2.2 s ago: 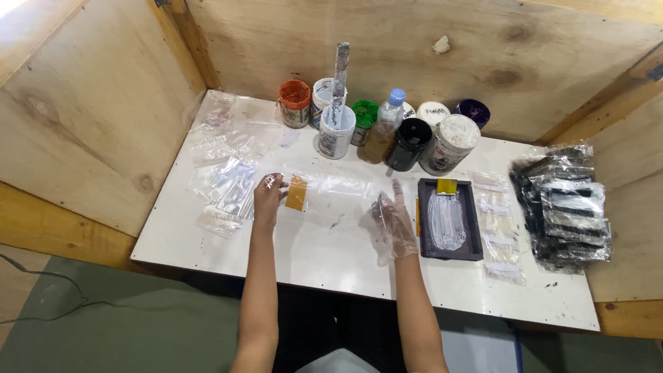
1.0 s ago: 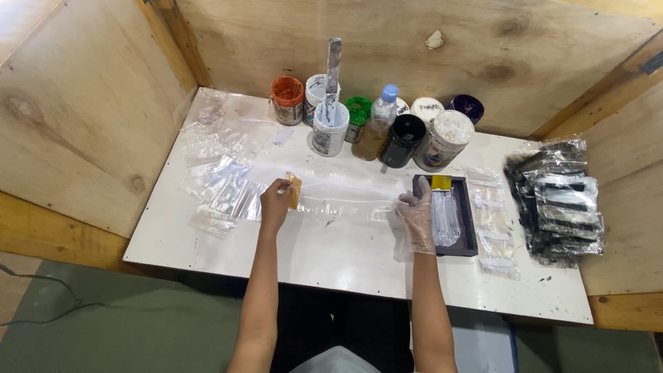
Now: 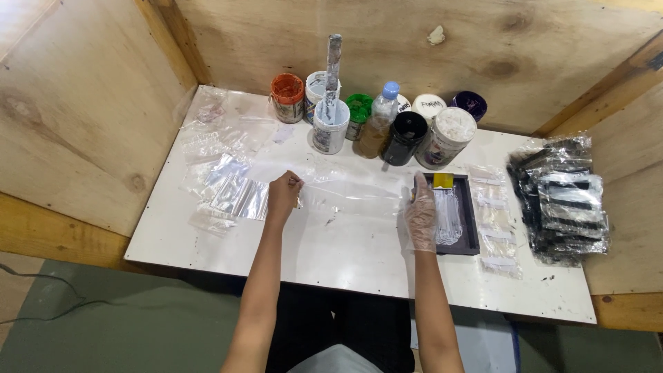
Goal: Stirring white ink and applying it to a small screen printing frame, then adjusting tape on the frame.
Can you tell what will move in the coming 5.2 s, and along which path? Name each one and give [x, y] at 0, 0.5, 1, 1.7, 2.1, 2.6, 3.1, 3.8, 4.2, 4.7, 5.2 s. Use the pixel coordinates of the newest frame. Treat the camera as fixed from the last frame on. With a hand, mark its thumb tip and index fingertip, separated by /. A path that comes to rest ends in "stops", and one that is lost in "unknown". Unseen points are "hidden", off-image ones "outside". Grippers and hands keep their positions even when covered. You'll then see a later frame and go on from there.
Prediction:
left hand: [302, 185]/[300, 183] [302, 184]/[301, 182] [302, 186]/[298, 179] [400, 218]/[392, 197] [413, 225]/[401, 199] [416, 218]/[406, 195] [416, 231]/[402, 207] [418, 234]/[407, 212] [411, 225]/[403, 199] [302, 176]/[293, 171] [308, 173]/[306, 174]
right hand: [406, 191]/[419, 170] [411, 203]/[408, 176] [411, 202]/[415, 176] [434, 200]/[451, 185] [457, 205]/[476, 194] [456, 208]/[474, 198] [463, 214]/[483, 204] [463, 214]/[482, 204] [465, 216]/[485, 207] [441, 206]/[456, 191] [388, 212]/[395, 197]

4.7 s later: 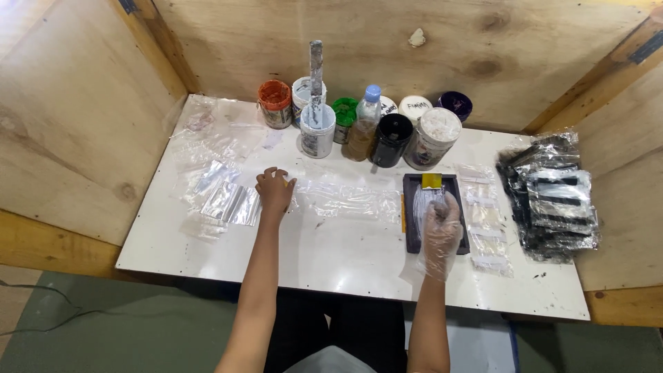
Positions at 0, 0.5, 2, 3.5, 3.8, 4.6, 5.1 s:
small dark screen printing frame with yellow squeegee: [434, 213] [434, 213] [434, 213] [434, 213] [430, 212] [389, 208] [388, 206]
left hand: [293, 181]/[285, 176] [299, 177]/[297, 179] [292, 190]/[286, 180] [340, 206]/[342, 197] [343, 209]/[344, 199] [344, 210]/[345, 200] [367, 223]/[366, 199]
right hand: [431, 206]/[444, 191] [379, 214]/[386, 199] [350, 229]/[369, 208] [455, 220]/[463, 218] [456, 224]/[460, 226] [417, 211]/[417, 214] [413, 213]/[414, 215]

